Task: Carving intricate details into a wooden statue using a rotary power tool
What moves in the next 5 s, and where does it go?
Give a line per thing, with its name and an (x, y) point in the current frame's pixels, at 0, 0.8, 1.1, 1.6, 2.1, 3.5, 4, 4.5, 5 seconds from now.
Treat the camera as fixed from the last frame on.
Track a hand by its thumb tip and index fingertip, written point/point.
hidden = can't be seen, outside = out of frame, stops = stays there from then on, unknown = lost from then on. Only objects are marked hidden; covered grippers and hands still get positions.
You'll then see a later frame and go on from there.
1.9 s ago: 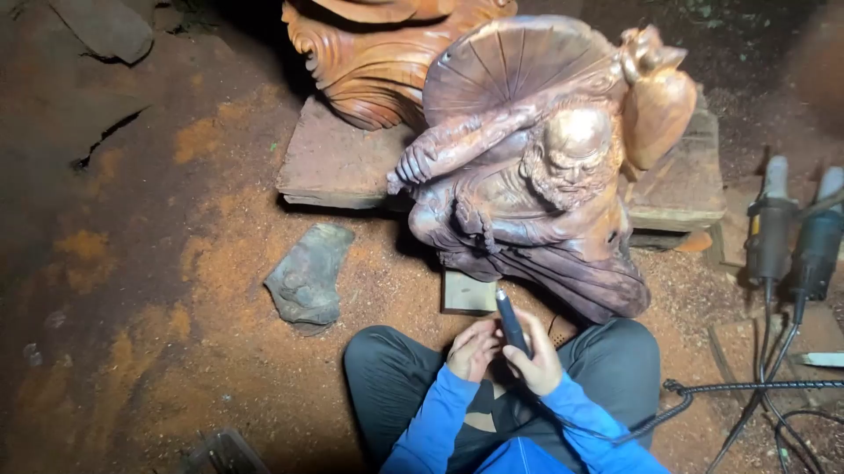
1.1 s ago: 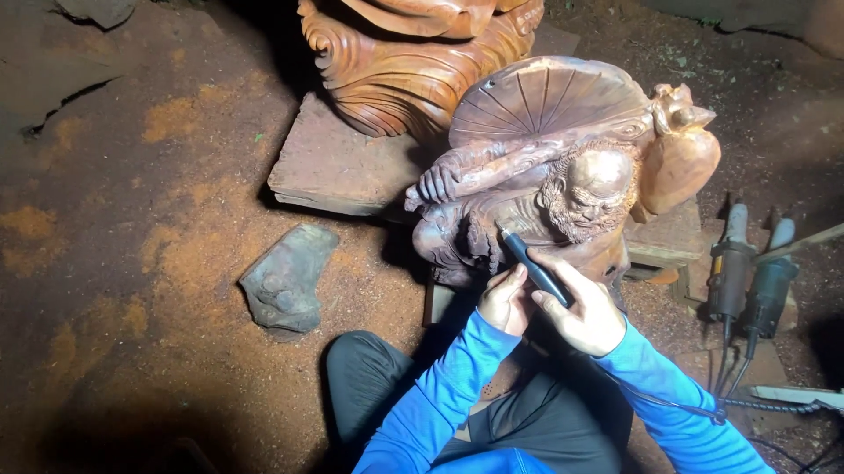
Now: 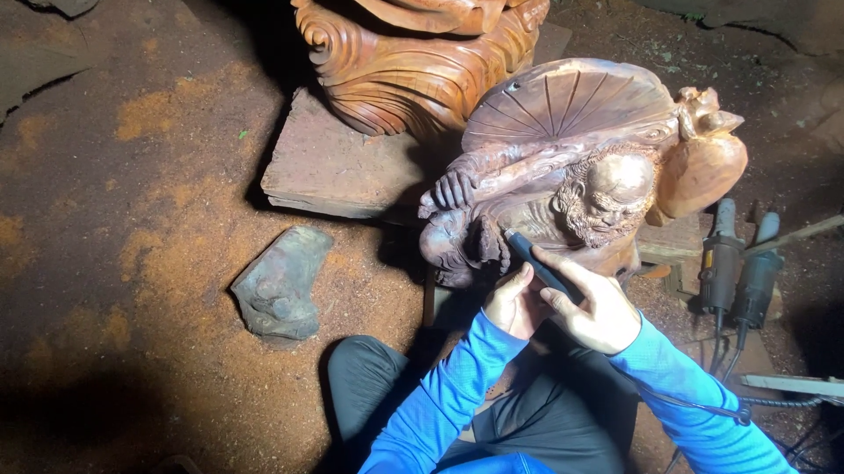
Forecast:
black corded rotary carving tool: (545, 270) (565, 297) (555, 275) (538, 262) (533, 261) (549, 267) stops
left hand: (532, 265)/(550, 262) (544, 273)/(554, 272) (532, 245)/(547, 243) (515, 238)/(540, 236) (512, 233)/(539, 231) (527, 243)/(541, 238) (532, 245)/(543, 238) stops
right hand: (539, 290)/(530, 248) (587, 330)/(560, 292) (543, 294)/(538, 265) (529, 272)/(523, 254) (524, 270)/(519, 252) (546, 270)/(541, 256) (550, 271)/(546, 256) stops

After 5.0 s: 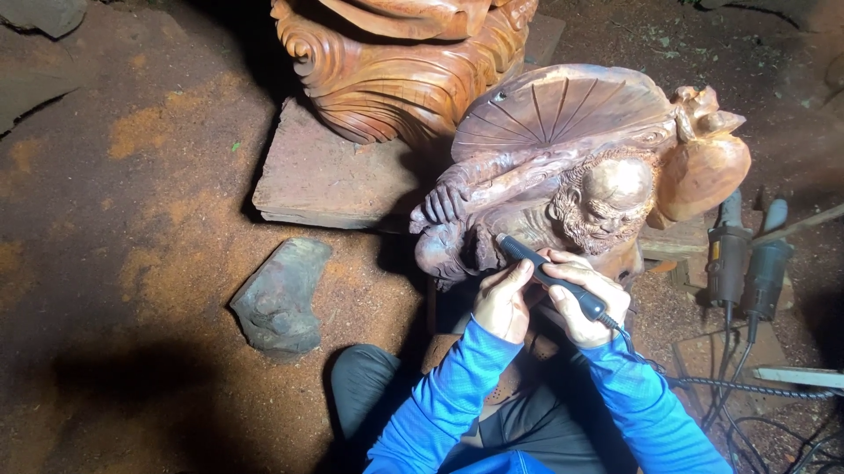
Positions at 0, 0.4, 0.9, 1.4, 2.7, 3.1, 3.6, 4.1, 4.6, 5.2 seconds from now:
black corded rotary carving tool: (553, 278) (550, 276) (546, 279) (542, 278) (529, 274) (536, 270) (538, 277) (550, 275) (554, 276) (555, 281)
left hand: (533, 257)/(543, 248) (531, 256)/(542, 246) (526, 257)/(546, 246) (523, 255)/(542, 250) (507, 237)/(544, 234) (516, 240)/(547, 239) (519, 249)/(548, 242) (527, 253)/(543, 248) (531, 254)/(548, 249) (532, 258)/(550, 250)
right hand: (552, 284)/(549, 269) (547, 287)/(544, 270) (543, 288)/(539, 273) (536, 290)/(531, 273) (520, 285)/(517, 266) (523, 285)/(521, 263) (530, 286)/(527, 267) (544, 285)/(542, 267) (551, 286)/(549, 269) (555, 290)/(551, 275)

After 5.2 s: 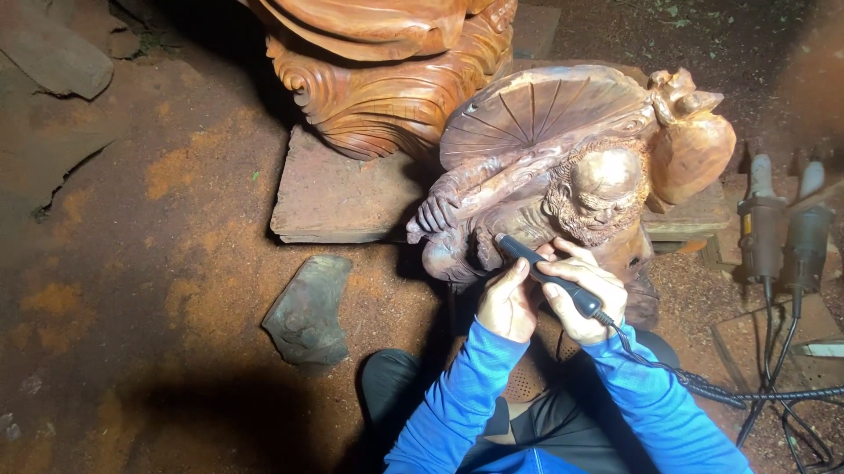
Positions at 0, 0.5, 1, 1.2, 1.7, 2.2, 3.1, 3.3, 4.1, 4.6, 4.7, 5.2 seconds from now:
right hand: (548, 284)/(543, 269) (537, 288)/(532, 272) (541, 291)/(541, 271) (533, 294)/(531, 274) (538, 291)/(538, 271) (534, 291)/(534, 271) (534, 291)/(533, 270) (534, 288)/(532, 268) (547, 279)/(543, 263) (555, 311)/(550, 288) (544, 306)/(539, 283) (537, 303)/(532, 281)

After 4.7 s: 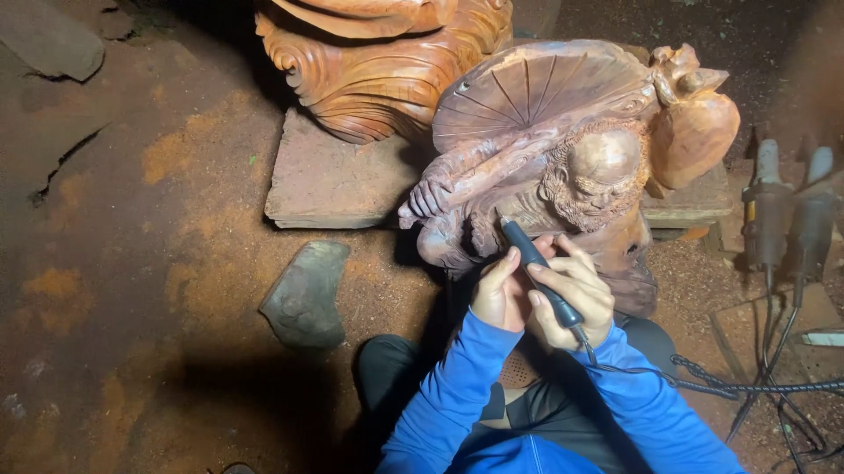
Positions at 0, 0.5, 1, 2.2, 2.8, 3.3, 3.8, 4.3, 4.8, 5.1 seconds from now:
black corded rotary carving tool: (541, 273) (532, 272) (530, 276) (556, 259) (547, 256) stops
right hand: (535, 294)/(530, 271) (527, 291)/(523, 269) (524, 294)/(518, 273) (558, 270)/(553, 251) (546, 264)/(544, 248) (542, 267)/(540, 251) (542, 267)/(538, 254) (546, 266)/(544, 252) stops

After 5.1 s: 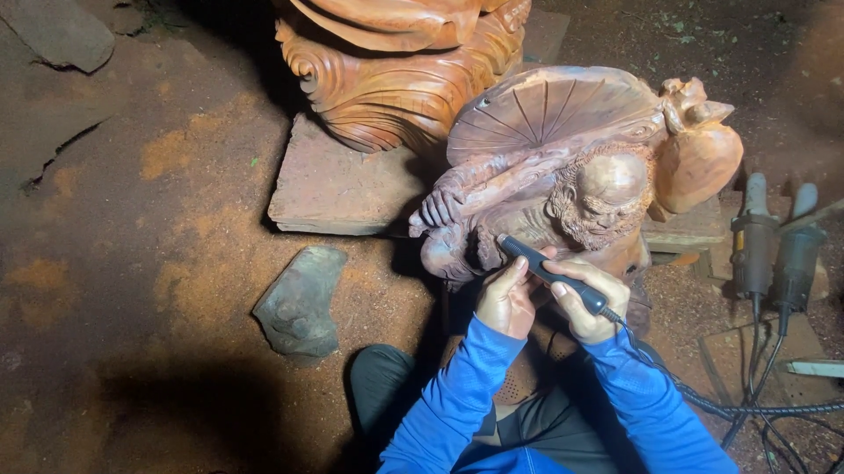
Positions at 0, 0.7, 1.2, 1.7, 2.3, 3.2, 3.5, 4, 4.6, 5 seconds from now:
black corded rotary carving tool: (553, 274) (554, 276) (552, 274) (554, 277) (555, 276) (550, 275) (550, 276) (550, 276) (548, 277) (578, 304)
left hand: (527, 255)/(543, 250) (528, 256)/(545, 250) (525, 255)/(545, 247) (527, 256)/(546, 250) (528, 256)/(546, 249) (523, 255)/(543, 249) (524, 255)/(543, 249) (524, 254)/(545, 248) (523, 252)/(547, 246) (559, 271)/(571, 264)
right hand: (552, 281)/(551, 267) (552, 283)/(551, 269) (551, 282)/(548, 267) (553, 283)/(550, 268) (552, 282)/(549, 267) (547, 283)/(542, 266) (548, 283)/(544, 266) (546, 286)/(541, 268) (544, 287)/(539, 268) (571, 329)/(572, 297)

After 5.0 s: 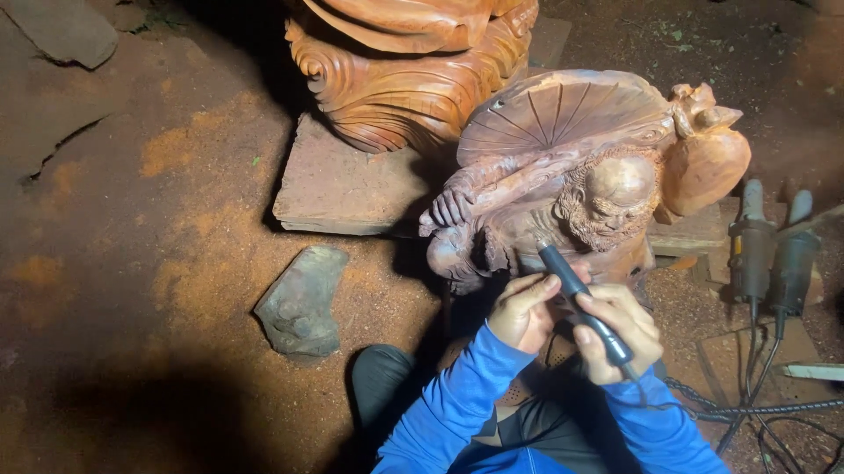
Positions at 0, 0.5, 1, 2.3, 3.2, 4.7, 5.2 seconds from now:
black corded rotary carving tool: (584, 304) (560, 280) (559, 281) (563, 281) (568, 288) (567, 280) (573, 284)
left hand: (565, 272)/(576, 265) (534, 257)/(554, 249) (529, 259)/(552, 250) (544, 257)/(566, 249) (541, 267)/(558, 256) (574, 259)/(592, 275) (581, 265)/(599, 278)
right hand: (578, 328)/(579, 297) (555, 295)/(553, 272) (554, 295)/(550, 274) (554, 303)/(559, 279) (566, 311)/(566, 281) (559, 303)/(570, 268) (561, 306)/(572, 272)

